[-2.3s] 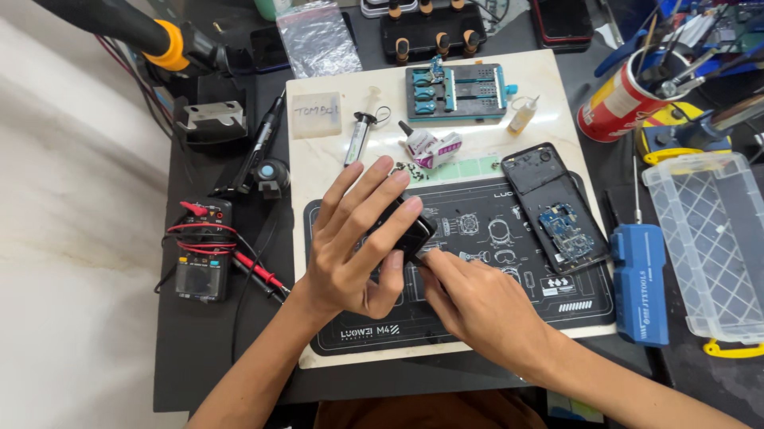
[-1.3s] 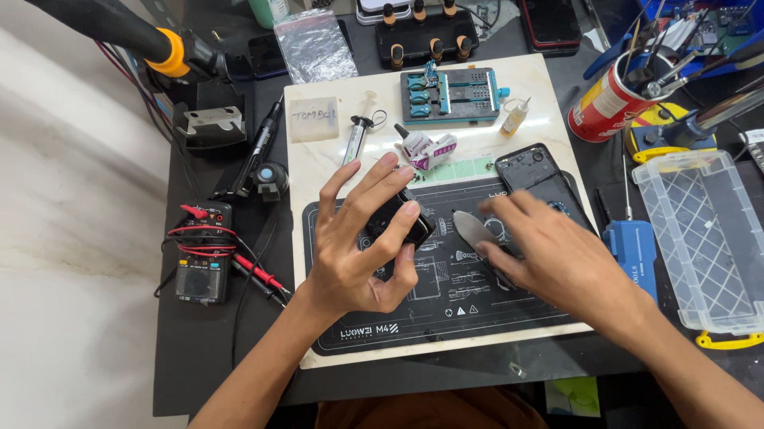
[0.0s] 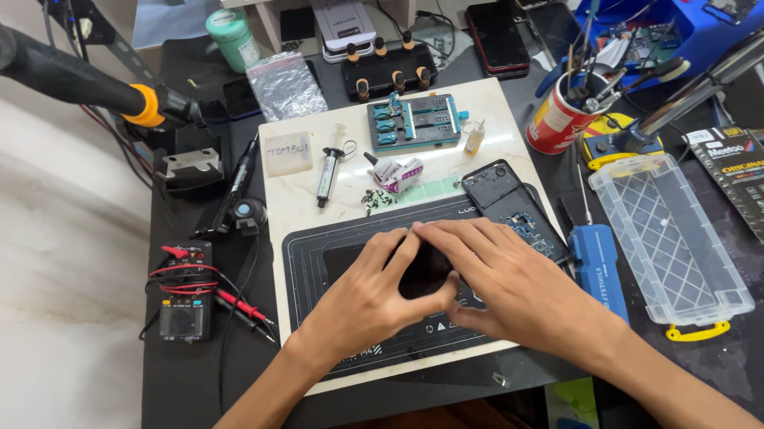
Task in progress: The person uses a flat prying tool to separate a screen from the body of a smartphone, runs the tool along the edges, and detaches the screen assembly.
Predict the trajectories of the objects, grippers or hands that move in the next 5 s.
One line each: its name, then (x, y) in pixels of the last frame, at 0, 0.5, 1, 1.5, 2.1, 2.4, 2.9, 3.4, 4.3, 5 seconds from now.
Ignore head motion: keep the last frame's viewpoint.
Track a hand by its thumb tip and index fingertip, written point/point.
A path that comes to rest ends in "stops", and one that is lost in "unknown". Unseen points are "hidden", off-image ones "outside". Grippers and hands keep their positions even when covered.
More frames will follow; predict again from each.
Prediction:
phone screen with orange flex cable: (400, 267) (407, 269) (407, 267) (409, 268) (409, 267) (409, 267) (415, 228) (403, 232) (407, 237) (410, 237)
black smartphone body frame: (400, 271) (407, 273) (407, 271) (409, 271) (409, 271) (408, 270) (415, 232) (400, 237) (403, 243) (406, 243)
left hand: (419, 289)/(451, 285) (431, 305)/(431, 242) (424, 303)/(424, 243) (425, 303)/(426, 235) (425, 303)/(429, 237) (425, 305)/(428, 235) (414, 246)/(324, 172) (408, 264)/(395, 197) (410, 274)/(394, 199) (412, 274)/(392, 198)
right hand: (453, 311)/(424, 228) (442, 304)/(437, 231) (450, 303)/(440, 231) (453, 302)/(435, 228) (447, 304)/(446, 233) (446, 305)/(446, 233) (454, 272)/(468, 213) (445, 295)/(444, 242) stops

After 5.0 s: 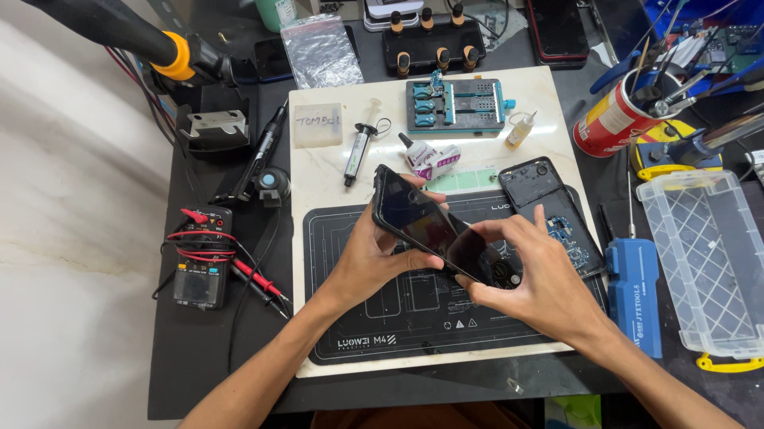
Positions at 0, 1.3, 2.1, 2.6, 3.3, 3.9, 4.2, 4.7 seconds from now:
phone screen with orange flex cable: (438, 228) (430, 223) (453, 228) (436, 221) (560, 139) (524, 188) (513, 198) (501, 204)
black smartphone body frame: (433, 234) (416, 250) (421, 239) (427, 230) (387, 206) (396, 264) (412, 267) (404, 273)
left hand: (438, 266)/(424, 184) (407, 258)/(415, 179) (418, 264)/(430, 191) (431, 242)/(421, 196) (369, 198)/(396, 166) (409, 242)/(418, 219) (411, 230)/(424, 214) (418, 247)/(421, 229)
right hand: (470, 290)/(477, 236) (471, 299)/(483, 231) (509, 284)/(485, 237) (485, 283)/(473, 242) (589, 227)/(543, 184) (510, 251)/(492, 217) (499, 258)/(479, 227) (499, 273)/(480, 231)

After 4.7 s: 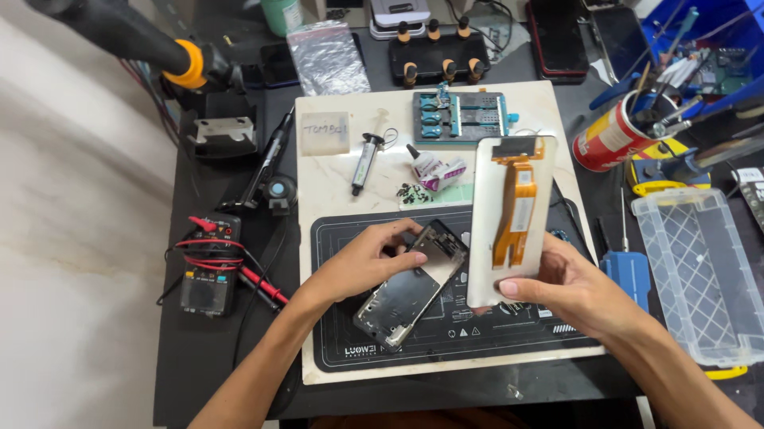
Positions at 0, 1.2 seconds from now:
phone screen with orange flex cable: (510, 219) (440, 282)
black smartphone body frame: (411, 284) (410, 267)
left hand: (426, 259)/(429, 240) (417, 274)/(435, 264)
right hand: (508, 288)/(487, 245) (514, 256)/(494, 244)

